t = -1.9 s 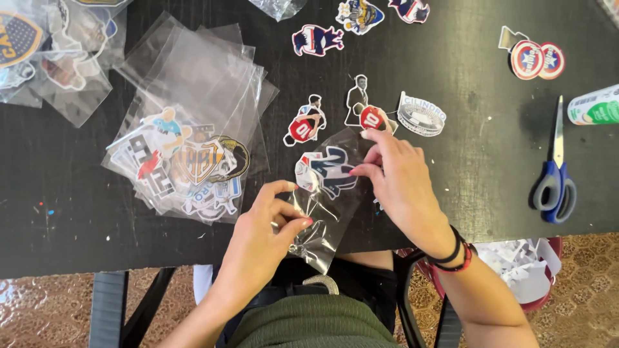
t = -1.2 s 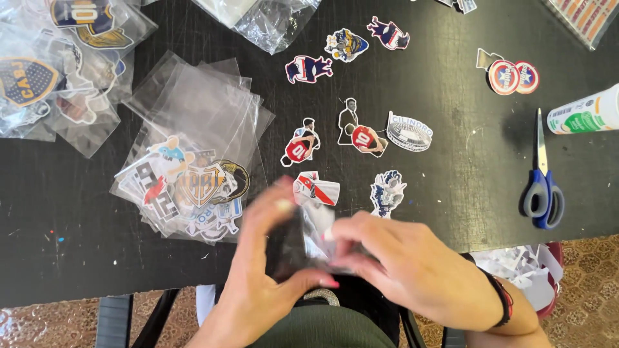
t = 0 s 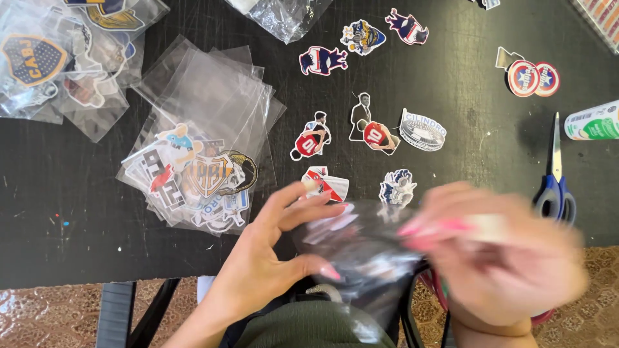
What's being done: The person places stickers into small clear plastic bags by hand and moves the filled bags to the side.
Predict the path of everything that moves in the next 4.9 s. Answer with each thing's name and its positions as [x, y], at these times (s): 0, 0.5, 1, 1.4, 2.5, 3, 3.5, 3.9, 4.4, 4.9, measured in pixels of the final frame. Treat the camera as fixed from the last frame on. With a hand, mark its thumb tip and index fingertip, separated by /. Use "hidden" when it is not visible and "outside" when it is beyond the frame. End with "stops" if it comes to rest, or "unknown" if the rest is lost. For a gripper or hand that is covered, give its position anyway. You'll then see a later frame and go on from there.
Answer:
clear bag with number 22 sticker: [363, 256] [378, 199] [221, 136] stops
pack of clear plastic bags: [280, 14] [280, 14] [280, 14] [280, 14] outside outside outside stops
small clear plastic bag: hidden hidden hidden hidden hidden hidden hidden [349, 115] [437, 188] [364, 116]
left hand: [332, 267]/[315, 185] [321, 251]/[316, 216] [173, 242]/[147, 220] [238, 172]/[226, 137] [184, 177]/[185, 164] [179, 176]/[169, 168] [182, 174]/[172, 160] [319, 165]/[297, 113] [378, 179]/[387, 165] [317, 120]/[293, 104]
right hand: [410, 234]/[427, 219] [459, 145]/[500, 134] [265, 75]/[266, 68] [231, 71]/[223, 59] outside unknown

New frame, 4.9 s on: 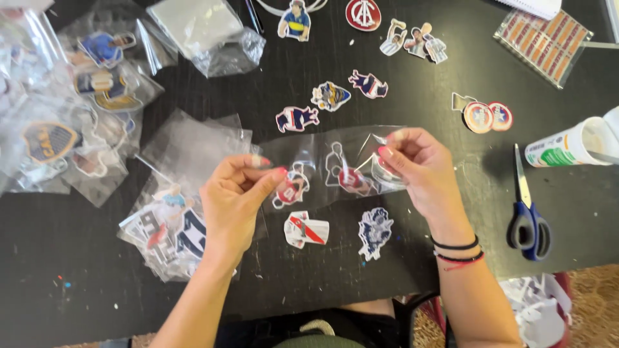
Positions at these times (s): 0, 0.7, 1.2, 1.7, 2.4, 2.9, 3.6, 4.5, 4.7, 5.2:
small clear plastic bag: [329, 164] [325, 180] [324, 181] [318, 170] [306, 242] [325, 244] [321, 247] [315, 247] [297, 247] [277, 252]
navy and red mascot sticker: [368, 84] [368, 84] [368, 84] [368, 84] [368, 84] [368, 84] [366, 77] [376, 75] [322, 118] [298, 114]
left hand: [285, 173]/[265, 159] [270, 170]/[265, 167] [270, 174]/[261, 173] [243, 164]/[241, 164] [297, 226]/[294, 197] [310, 194]/[292, 186] [316, 197]/[294, 185] [313, 189]/[303, 183] [311, 193]/[308, 180] [310, 190]/[307, 177]
right hand: [383, 148]/[392, 139] [380, 161]/[386, 156] [376, 164]/[385, 148] [394, 159]/[390, 140] [309, 216]/[298, 188] [315, 192]/[313, 179] [363, 91]/[380, 44] [378, 79]/[383, 52] [328, 111]/[312, 79] [291, 136]/[274, 68]

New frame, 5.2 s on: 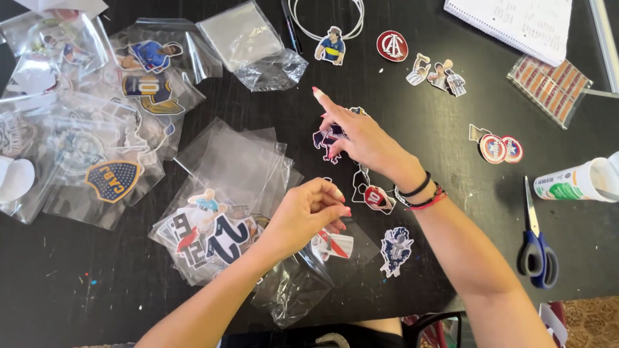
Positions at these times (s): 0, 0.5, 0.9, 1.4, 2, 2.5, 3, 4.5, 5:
small clear plastic bag: [309, 269] [304, 264] [312, 257] [296, 250] [306, 255] [302, 253] [304, 234] [319, 244] [312, 254]
navy and red mascot sticker: [334, 137] [331, 142] [331, 140] [333, 138] [335, 136] [332, 130] [405, 161] [345, 212] [373, 183]
navy and red mascot sticker: [327, 143] [327, 143] [327, 143] [327, 143] [333, 141] [328, 135] [405, 165] [341, 217] [366, 189]
blue and yellow cartoon sticker: [357, 113] [357, 113] [357, 113] [371, 110] [376, 112] stops
left hand: [345, 210]/[342, 198] [340, 205]/[338, 195] [329, 202]/[324, 176] [316, 194]/[317, 152] [315, 192]/[314, 148] [314, 189]/[316, 146] [313, 186]/[311, 148] [323, 204]/[318, 183] [333, 221]/[329, 194]
right hand: [325, 157]/[318, 94] [331, 155]/[306, 95] [334, 158]/[321, 94] [379, 138]/[382, 89] [348, 134]/[372, 107] [332, 117]/[347, 112] [400, 158]/[394, 132] [342, 212]/[342, 207] [375, 185]/[383, 159]

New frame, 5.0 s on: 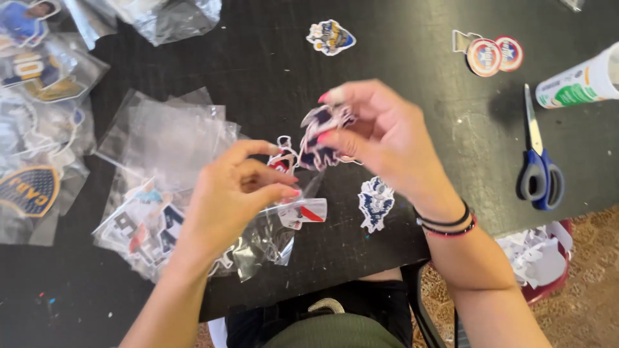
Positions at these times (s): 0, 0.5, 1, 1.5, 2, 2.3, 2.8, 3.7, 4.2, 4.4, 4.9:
small clear plastic bag: [271, 230] [270, 228] [274, 220] [287, 220] [284, 217] [295, 229] [295, 237] [270, 235] [298, 222] [291, 243] [275, 184]
navy and red mascot sticker: [324, 135] [291, 165] [285, 176] [286, 177] [276, 192] [287, 213] [289, 238] [255, 221] [257, 199] [258, 192] [260, 178]
navy and red mascot sticker: [321, 143] [289, 168] [287, 181] [286, 180] [275, 195] [287, 216] [289, 241] [252, 224] [253, 205] [253, 198] [254, 185]
left hand: [289, 189]/[281, 156] [295, 191]/[284, 156] [291, 179]/[273, 153] [302, 196]/[299, 158] [272, 169]/[259, 149] [284, 178]/[278, 150] [294, 208]/[294, 169] [286, 264]/[295, 230] [281, 267]/[310, 227] [289, 279]/[283, 151] [221, 209]/[209, 187]
right hand: [325, 138]/[331, 101] [297, 171]/[300, 155] [299, 168]/[301, 161] [299, 177]/[301, 155] [298, 182]/[291, 157] [302, 206]/[292, 150] [316, 206]/[312, 191] [314, 244]/[301, 198] [328, 240]/[294, 190] [340, 256]/[307, 217] [365, 171]/[353, 105]

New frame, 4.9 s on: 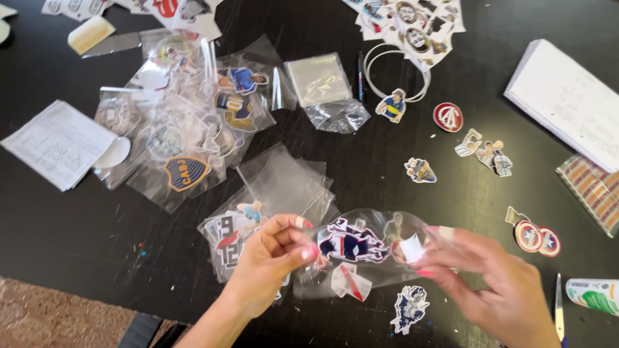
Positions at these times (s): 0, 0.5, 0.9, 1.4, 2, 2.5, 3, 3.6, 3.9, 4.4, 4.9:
small clear plastic bag: [363, 251] [352, 254] [350, 249] [397, 217] [322, 288] [272, 276] [269, 226] [271, 236] [271, 263] [262, 304] [261, 223]
navy and red mascot sticker: [354, 242] [347, 251] [340, 246] [353, 209] [306, 263] [264, 311] [226, 247] [232, 277] [235, 294] [214, 282] [220, 268]
navy and red mascot sticker: [348, 245] [341, 252] [336, 247] [348, 209] [304, 265] [264, 314] [226, 249] [231, 279] [234, 296] [213, 285] [218, 270]
left hand: [311, 249]/[308, 229] [286, 239]/[275, 226] [290, 243]/[276, 221] [232, 222]/[196, 224] [302, 329]/[289, 231] [275, 274]/[275, 245] [295, 239]/[290, 211] [307, 244]/[293, 201] [313, 237]/[309, 195] [262, 300]/[297, 279] [313, 205]/[302, 170]
right hand: [435, 273]/[444, 228] [429, 244]/[416, 243] [425, 241]/[413, 235] [468, 243]/[439, 261] [309, 255]/[311, 237] [274, 209]/[281, 210] [287, 168]/[291, 154] [554, 338]/[516, 333] outside [376, 261]/[390, 230] [351, 249]/[359, 212]

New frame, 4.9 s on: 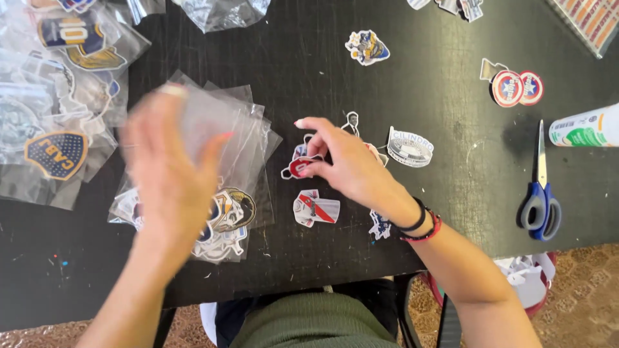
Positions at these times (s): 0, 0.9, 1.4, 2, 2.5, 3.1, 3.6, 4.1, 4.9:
pack of clear plastic bags: [222, 12] [222, 12] [222, 12] outside outside outside outside outside outside
navy and red mascot sticker: [162, 245] [156, 217] stops
navy and red mascot sticker: [161, 247] [154, 218] stops
red number 10 player sticker: [302, 165] [321, 116] stops
striped number 10 player sticker: hidden [297, 152] [294, 155] [256, 121] [256, 120] [258, 126] [261, 124] [261, 118] [243, 107]
left hand: [233, 140]/[188, 103] [295, 158]/[286, 125] [298, 164]/[266, 112] [252, 124]/[235, 109] [253, 127]/[234, 113] [253, 127]/[236, 114] [256, 124]/[238, 110] [256, 125]/[235, 106] [238, 111]/[242, 98]
right hand: [301, 175]/[299, 128] [301, 168]/[306, 126] [294, 167]/[302, 120] [240, 8]/outside outside outside outside unknown

